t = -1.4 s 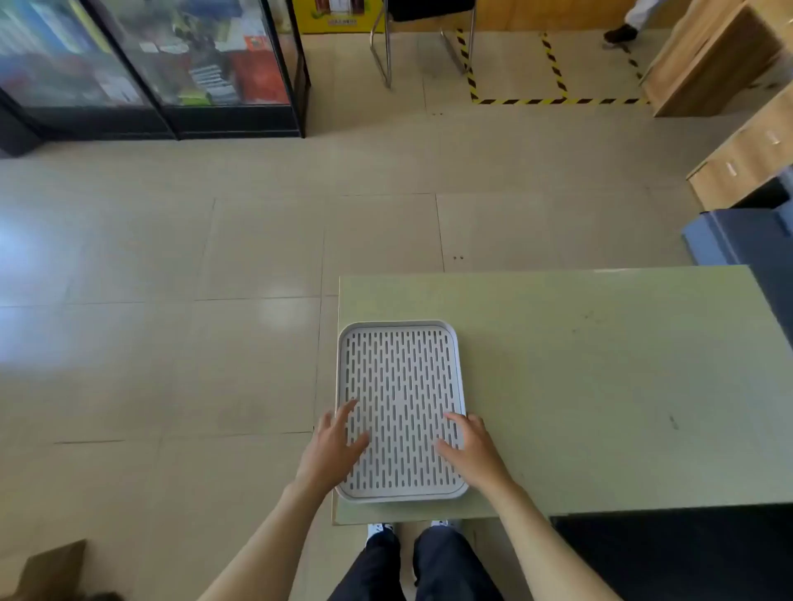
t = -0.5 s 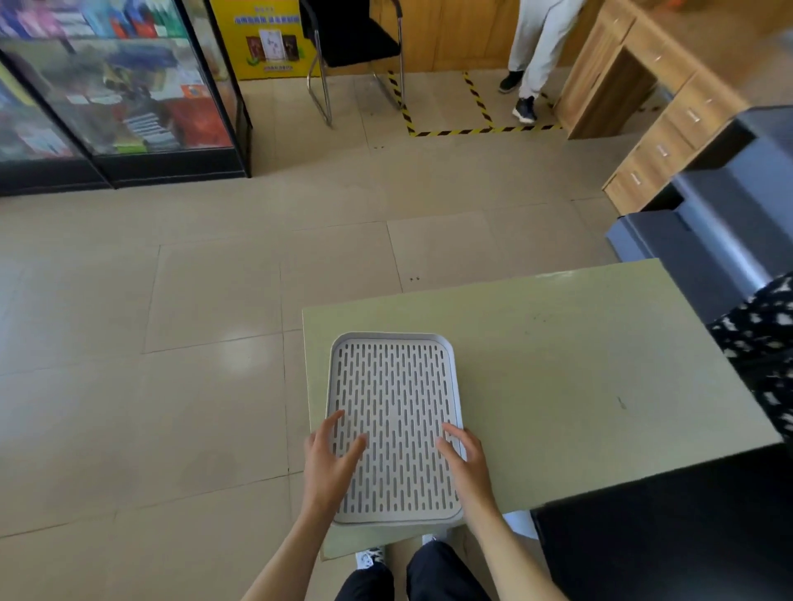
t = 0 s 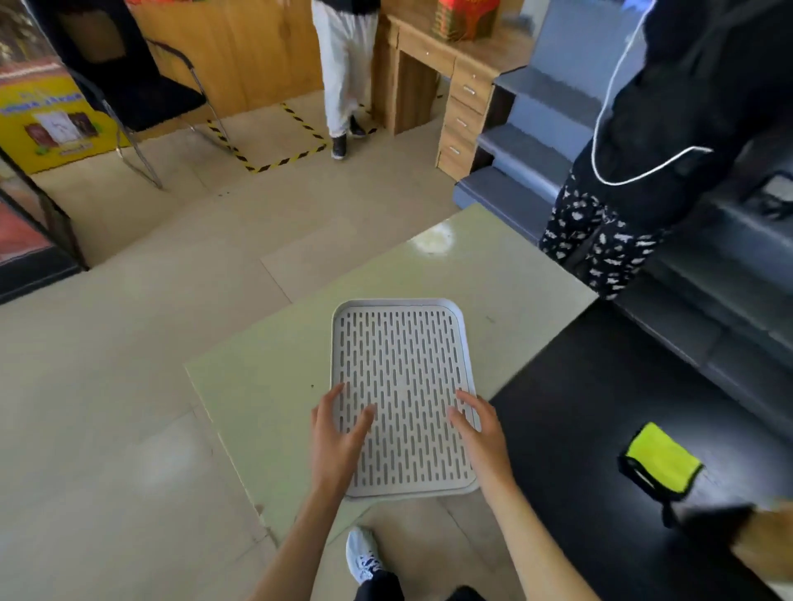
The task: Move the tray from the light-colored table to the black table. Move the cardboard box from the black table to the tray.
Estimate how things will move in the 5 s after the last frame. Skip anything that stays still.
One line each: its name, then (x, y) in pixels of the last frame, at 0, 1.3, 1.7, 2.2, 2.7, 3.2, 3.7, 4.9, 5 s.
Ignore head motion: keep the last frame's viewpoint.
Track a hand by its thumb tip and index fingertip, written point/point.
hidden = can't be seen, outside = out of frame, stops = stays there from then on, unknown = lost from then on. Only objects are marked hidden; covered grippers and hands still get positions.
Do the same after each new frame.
white slotted plastic tray: (403, 395) outside outside outside outside outside outside outside outside
left hand: (373, 408)/(346, 385) outside outside outside outside outside outside outside outside
right hand: (450, 410)/(453, 392) outside outside outside outside outside outside outside outside

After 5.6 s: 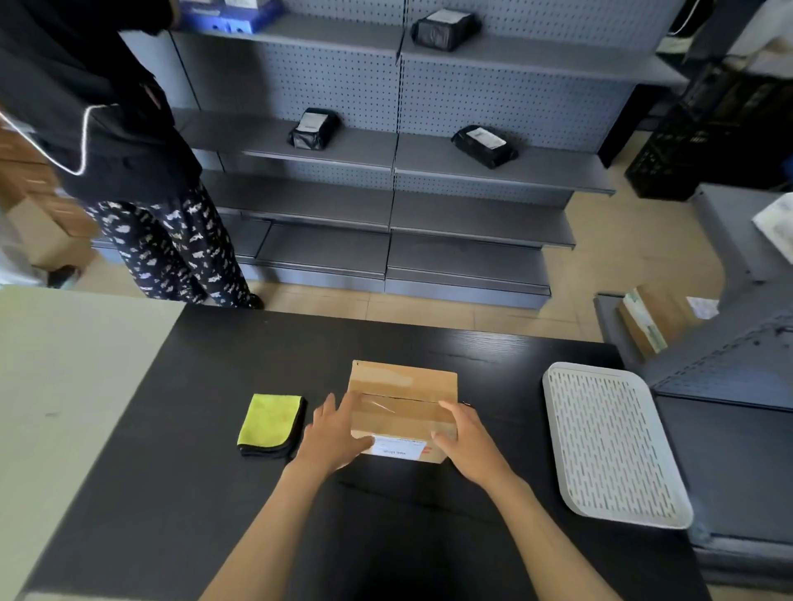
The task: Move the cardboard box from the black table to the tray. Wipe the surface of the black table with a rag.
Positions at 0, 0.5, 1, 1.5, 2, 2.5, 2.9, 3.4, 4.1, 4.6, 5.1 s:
taped brown cardboard box: (401, 410) (412, 395) (536, 364) (606, 379) (600, 388) (599, 388) (618, 391) stops
yellow-green and black rag: (271, 423) (271, 423) (271, 423) (271, 423) (271, 423) (271, 423) (271, 423) (271, 423) (273, 420) (279, 422) (374, 408)
left hand: (372, 440)/(361, 396) (400, 417)/(381, 382) (544, 382)/(524, 339) (649, 390)/(620, 351) (652, 401)/(622, 365) (623, 404)/(602, 365) (495, 412)/(484, 380) (333, 449)/(329, 415) (254, 446)/(253, 424) (257, 447)/(269, 422) (366, 437)/(378, 396)
right hand: (436, 428)/(440, 399) (450, 417)/(454, 390) (601, 391)/(608, 362) (690, 394)/(694, 366) (687, 398)/(691, 370) (671, 397)/(668, 372) (554, 402)/(545, 377) (396, 437)/(390, 414) (342, 483)/(338, 462) (364, 484)/(359, 464) (404, 431)/(402, 415)

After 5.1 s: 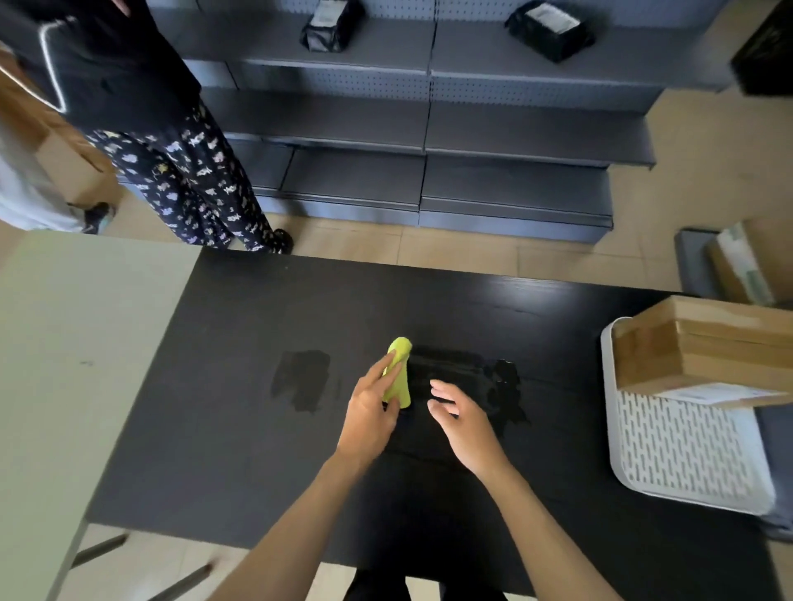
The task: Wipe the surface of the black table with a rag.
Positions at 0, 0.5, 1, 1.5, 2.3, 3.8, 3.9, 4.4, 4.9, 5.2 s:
yellow-green and black rag: (398, 372) (540, 378) (524, 429) (523, 443) (527, 304) (498, 344) (494, 320) (483, 336) (449, 488) (445, 485)
left hand: (390, 404)/(402, 361) (529, 439)/(554, 413) (440, 448)/(448, 418) (417, 454)/(434, 416) (391, 467)/(433, 416) (417, 449)/(428, 416) (416, 449)/(429, 416) (417, 450)/(429, 415) (384, 468)/(397, 431) (372, 440)/(384, 404)
right hand: (431, 401)/(430, 381) (560, 373)/(550, 372) (507, 461)/(508, 440) (508, 466)/(510, 439) (529, 315)/(523, 304) (499, 353)/(494, 342) (495, 330)/(492, 319) (484, 347)/(479, 336) (445, 514)/(441, 496) (446, 501)/(439, 487)

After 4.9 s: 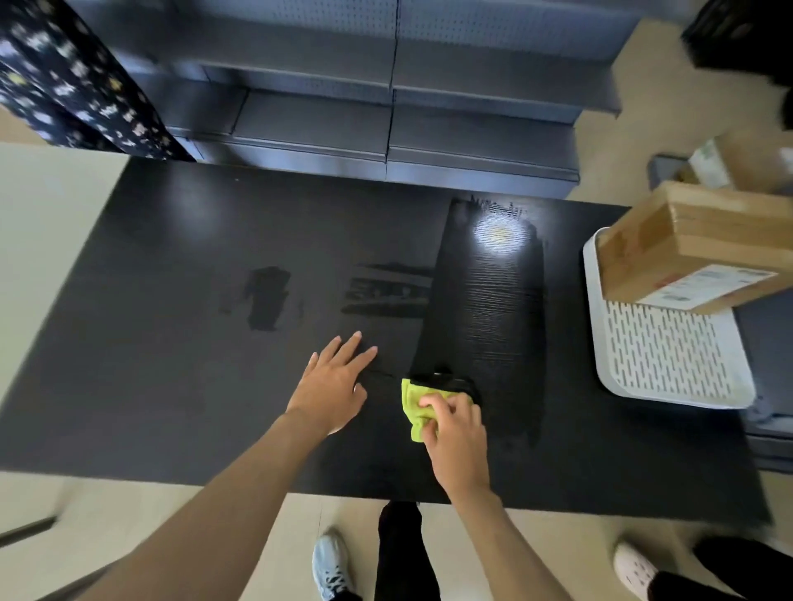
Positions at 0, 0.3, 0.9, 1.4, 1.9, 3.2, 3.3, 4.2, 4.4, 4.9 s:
yellow-green and black rag: (432, 405) (428, 402) (443, 240) (435, 233) (389, 383) (399, 208) (390, 230) (314, 373) (329, 311) (343, 201)
left hand: (359, 382)/(374, 343) (345, 354)/(359, 315) (369, 330)/(336, 288) (370, 330)/(336, 288) (330, 347)/(316, 304) (334, 307)/(319, 275) (325, 300)/(320, 272) (248, 324)/(242, 286) (247, 295)/(238, 260) (230, 291)/(229, 271)
right hand: (429, 431)/(424, 411) (429, 418)/(421, 403) (441, 250)/(437, 241) (434, 242)/(430, 233) (386, 403)/(382, 386) (399, 216)/(394, 209) (390, 237)/(385, 228) (319, 385)/(309, 375) (332, 322)/(323, 314) (344, 206)/(339, 200)

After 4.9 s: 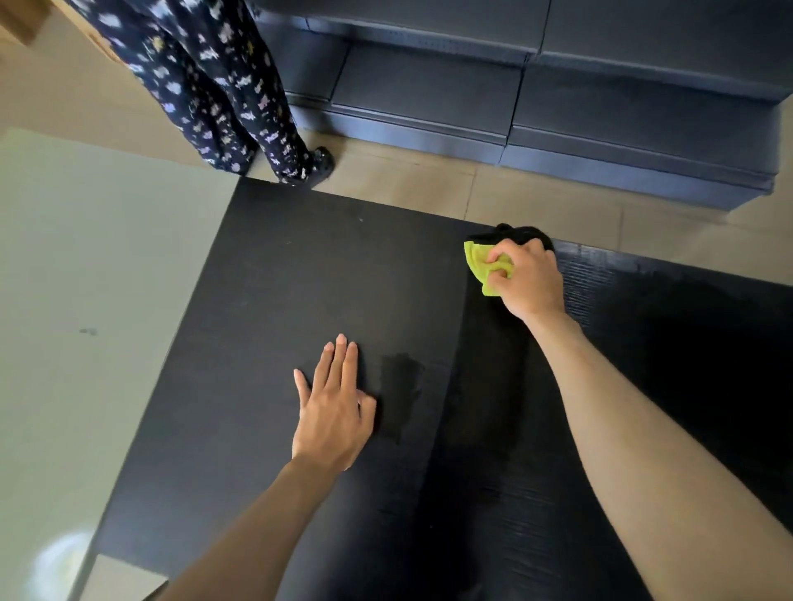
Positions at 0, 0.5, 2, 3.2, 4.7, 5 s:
yellow-green and black rag: (497, 264) (464, 337) (425, 252) (338, 545) outside (722, 583)
left hand: (355, 394)/(350, 352) (352, 395)/(349, 351) (322, 455)/(323, 389) (279, 593)/(284, 531) outside outside/(491, 597)
right hand: (498, 273)/(491, 261) (464, 351)/(458, 334) (425, 262)/(423, 246) (330, 565)/(324, 527) outside outside/(721, 568)

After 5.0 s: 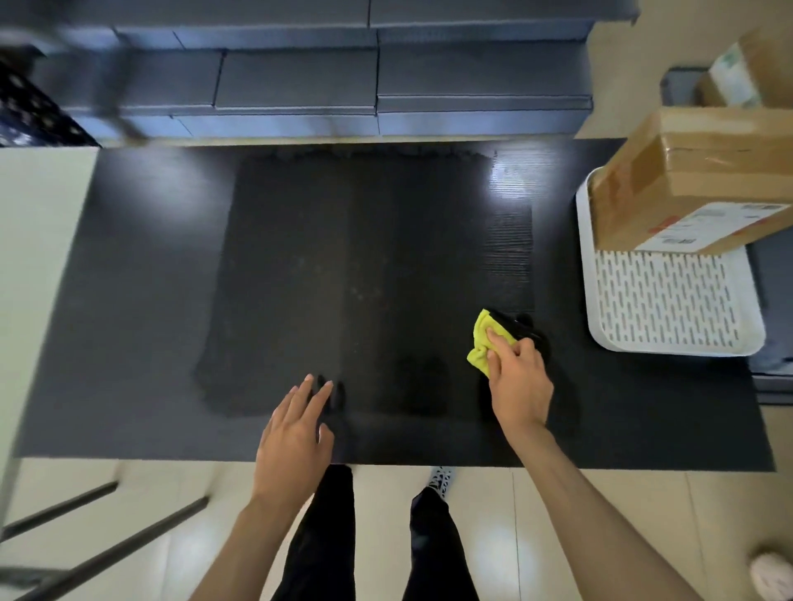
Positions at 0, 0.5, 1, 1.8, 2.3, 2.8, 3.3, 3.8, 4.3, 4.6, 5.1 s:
yellow-green and black rag: (496, 342) (291, 340) (216, 321) (476, 292) (523, 279) (411, 262) (242, 269) (265, 249) (442, 224) (515, 224) (510, 192)
left hand: (322, 428)/(325, 386) (203, 395)/(203, 355) (164, 380)/(164, 342) (336, 318)/(343, 281) (367, 316)/(373, 278) (285, 321)/(288, 282) (179, 334)/(181, 297) (215, 306)/(219, 270) (322, 281)/(327, 246) (362, 268)/(367, 233) (363, 264)/(367, 224)
right hand: (494, 356)/(496, 333) (290, 357)/(290, 332) (214, 334)/(218, 310) (473, 303)/(478, 281) (520, 290)/(526, 269) (407, 276)/(415, 255) (237, 277)/(245, 262) (263, 239)/(274, 231) (442, 214)/(451, 207) (516, 217)/(527, 208) (512, 183)/(523, 182)

